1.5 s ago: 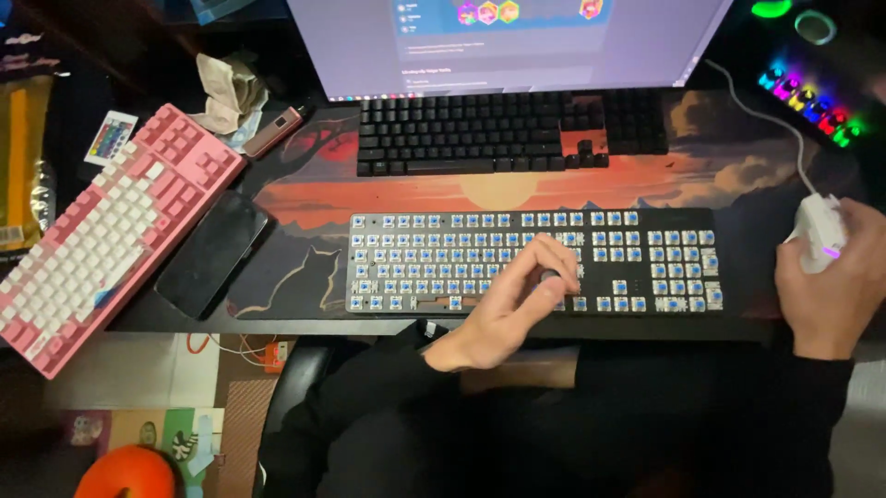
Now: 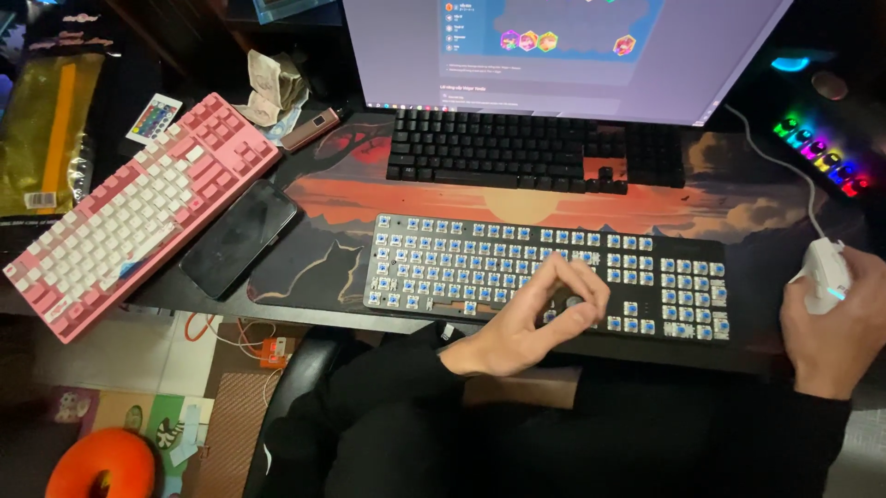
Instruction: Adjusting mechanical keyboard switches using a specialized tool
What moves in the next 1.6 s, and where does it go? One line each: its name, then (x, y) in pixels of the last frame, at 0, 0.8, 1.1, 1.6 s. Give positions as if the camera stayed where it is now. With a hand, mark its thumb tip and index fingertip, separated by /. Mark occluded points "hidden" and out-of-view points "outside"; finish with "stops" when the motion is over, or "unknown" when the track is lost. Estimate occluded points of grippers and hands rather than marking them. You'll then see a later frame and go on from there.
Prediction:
small dark switch tool: (573, 303) (549, 292) hidden hidden
left hand: (588, 306)/(582, 303) (571, 293)/(584, 306) (569, 287)/(588, 307) (571, 296)/(598, 326)
right hand: (810, 282)/(844, 254) (808, 285)/(840, 258) (801, 290)/(823, 254) (803, 290)/(818, 257)

